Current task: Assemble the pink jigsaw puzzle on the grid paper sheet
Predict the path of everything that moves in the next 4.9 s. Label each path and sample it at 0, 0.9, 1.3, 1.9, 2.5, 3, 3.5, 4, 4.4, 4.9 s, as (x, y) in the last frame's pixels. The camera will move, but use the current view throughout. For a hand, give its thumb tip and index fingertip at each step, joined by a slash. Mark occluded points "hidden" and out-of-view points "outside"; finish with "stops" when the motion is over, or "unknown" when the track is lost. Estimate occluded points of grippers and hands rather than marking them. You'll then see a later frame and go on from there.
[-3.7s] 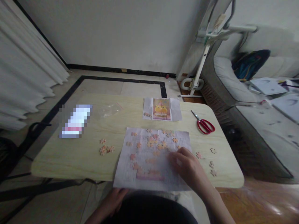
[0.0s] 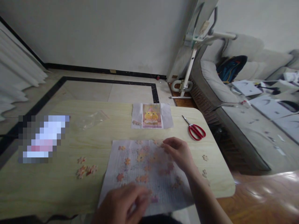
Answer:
left hand: (139, 203)/(141, 199) (158, 146)/(160, 145) (155, 147)/(156, 148) (153, 147)/(155, 147) (153, 147)/(154, 146) (153, 145)/(155, 148) (157, 142)/(157, 138) (156, 142)/(158, 142) (155, 143)/(158, 145) (156, 144)/(157, 145)

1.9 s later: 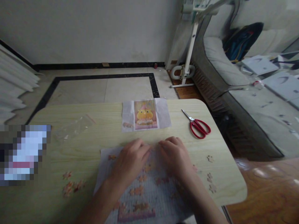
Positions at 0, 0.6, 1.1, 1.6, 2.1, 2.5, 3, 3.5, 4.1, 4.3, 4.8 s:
left hand: (148, 152)/(150, 152) (147, 151)/(149, 150) (146, 151)/(149, 154) (150, 149)/(150, 143) (149, 148)/(152, 147) (150, 147)/(153, 149) (150, 149)/(153, 149) (148, 147)/(150, 147) (145, 147)/(148, 147) (146, 148)/(148, 148) (149, 150)/(148, 151)
right hand: (162, 147)/(158, 146) (161, 147)/(157, 149) (161, 147)/(156, 147) (157, 155)/(152, 151) (158, 152)/(153, 148) (164, 148)/(157, 146) (162, 148)/(156, 149) (162, 148)/(156, 147) (162, 147)/(157, 145) (162, 149)/(157, 144) (153, 156)/(153, 149)

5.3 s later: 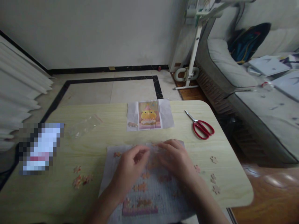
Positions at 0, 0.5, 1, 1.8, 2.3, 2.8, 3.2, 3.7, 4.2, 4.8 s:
small tan-pink jigsaw piece: (155, 146) (154, 147) (156, 147) (155, 156) (156, 169) (151, 176) (151, 179) (149, 175) (153, 166) (155, 147)
left hand: (147, 152)/(150, 152) (149, 154)/(154, 150) (151, 154)/(157, 149) (152, 163)/(157, 163) (156, 172)/(158, 183) (150, 179)/(155, 186) (147, 180)/(150, 203) (146, 174)/(147, 188) (151, 168)/(147, 183) (144, 158)/(150, 158)
right hand: (160, 154)/(157, 147) (159, 155)/(156, 146) (159, 154)/(156, 147) (159, 164)/(155, 154) (162, 177)/(154, 170) (154, 189)/(143, 179) (155, 191)/(144, 183) (156, 186)/(148, 176) (158, 180)/(153, 172) (160, 153)/(157, 149)

